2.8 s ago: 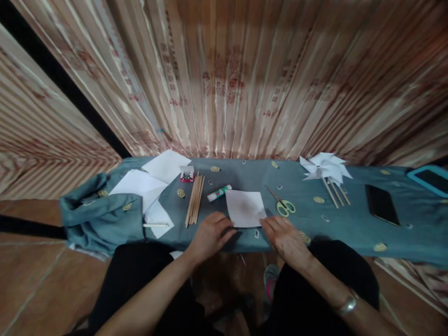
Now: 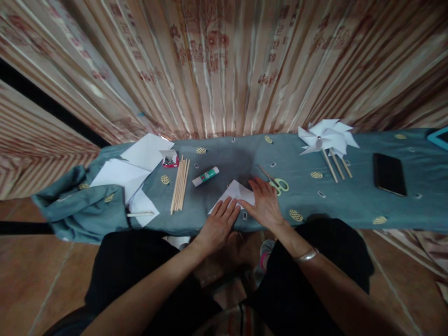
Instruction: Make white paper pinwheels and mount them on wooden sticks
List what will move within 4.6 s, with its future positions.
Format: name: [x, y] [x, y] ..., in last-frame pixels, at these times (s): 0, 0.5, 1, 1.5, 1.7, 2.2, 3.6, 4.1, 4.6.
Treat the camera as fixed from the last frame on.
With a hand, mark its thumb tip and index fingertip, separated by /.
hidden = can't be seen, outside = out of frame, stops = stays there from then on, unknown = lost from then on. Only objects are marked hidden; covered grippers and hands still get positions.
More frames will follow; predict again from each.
square white paper sheet: [234, 195] [239, 197] [238, 198] [246, 188] [232, 200] [235, 204] [225, 206] stops
left hand: [236, 233]/[241, 207] [217, 235]/[220, 212] [215, 235]/[216, 213] [227, 230]/[231, 215] [226, 226]/[238, 214] [225, 224]/[232, 220] [213, 221]/[210, 205] [211, 220]/[211, 207] [211, 219]/[214, 208]
right hand: [240, 197]/[247, 181] [275, 199]/[280, 185] [259, 200]/[258, 198] [257, 211]/[255, 212] [244, 225]/[241, 224] [260, 210]/[244, 200] [240, 200]/[243, 205] stops

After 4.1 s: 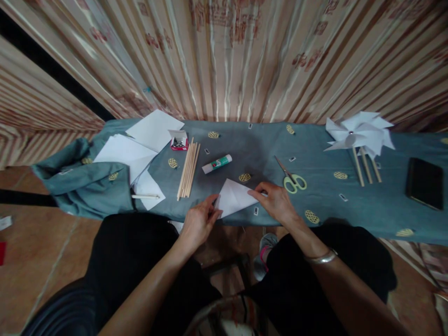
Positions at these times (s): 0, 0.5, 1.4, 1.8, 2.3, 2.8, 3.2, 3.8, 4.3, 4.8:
square white paper sheet: [233, 197] [233, 196] [234, 196] [235, 196] [236, 194] [236, 193] [239, 195] [240, 194] [256, 185] [255, 187]
right hand: [250, 191]/[254, 196] [250, 191]/[254, 195] [250, 191]/[256, 194] [250, 190]/[256, 195] [249, 190]/[255, 194] [243, 197]/[248, 184] [256, 199]/[260, 182] [274, 194]/[267, 185] [275, 188]/[275, 180] [282, 190]/[282, 183]

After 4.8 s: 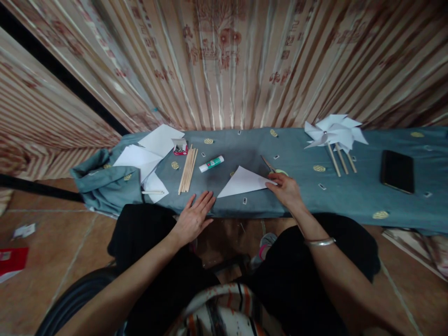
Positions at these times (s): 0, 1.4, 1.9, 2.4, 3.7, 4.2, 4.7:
square white paper sheet: [244, 182] [234, 175] [231, 175] [224, 171] [209, 159] [212, 161] [213, 161]
scissors with light green handles: [274, 171] [274, 171] [274, 171] [273, 172] [235, 195] stops
left hand: [211, 217]/[217, 200] [221, 179]/[221, 174] [217, 179]/[217, 175] [209, 171]/[209, 172] [196, 164]/[195, 161] [200, 165]/[199, 163] [200, 166]/[199, 164]
right hand: [267, 183]/[267, 178] [246, 175]/[242, 179] [241, 180]/[240, 181] [276, 178]/[277, 173] [235, 203]/[230, 196] stops

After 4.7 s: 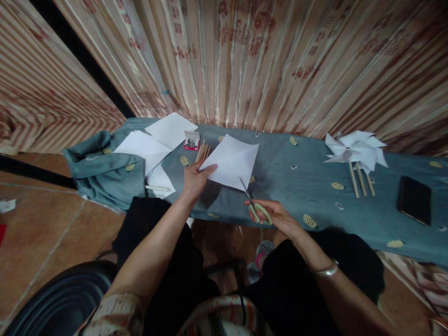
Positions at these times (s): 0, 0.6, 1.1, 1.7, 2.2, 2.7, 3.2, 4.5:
square white paper sheet: [232, 162] [232, 163] [236, 166] [236, 166] [239, 168] [240, 170] stops
left hand: [218, 166]/[215, 163] [218, 166]/[216, 163] [222, 169]/[220, 167] [223, 170]/[220, 167] [226, 172]/[222, 168] [228, 174]/[225, 171] [230, 176]/[226, 174] [230, 176]/[227, 175]

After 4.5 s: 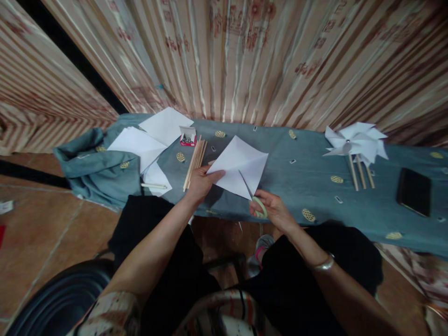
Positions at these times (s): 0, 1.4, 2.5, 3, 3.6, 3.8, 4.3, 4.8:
square white paper sheet: [239, 166] [230, 161] [242, 172] [229, 164] [218, 156] [221, 157] [224, 159] [224, 159]
scissors with light green handles: [253, 198] [285, 182] [263, 183] [258, 189] [243, 210] stops
left hand: [227, 172]/[224, 171] [218, 168]/[214, 165] [252, 193]/[250, 181] [233, 180]/[229, 176] [224, 167]/[218, 163] [227, 170]/[221, 165] stops
right hand: [249, 204]/[249, 199] [278, 188]/[274, 182] [254, 186]/[259, 176] [247, 193]/[248, 186] [236, 217]/[236, 219] stops

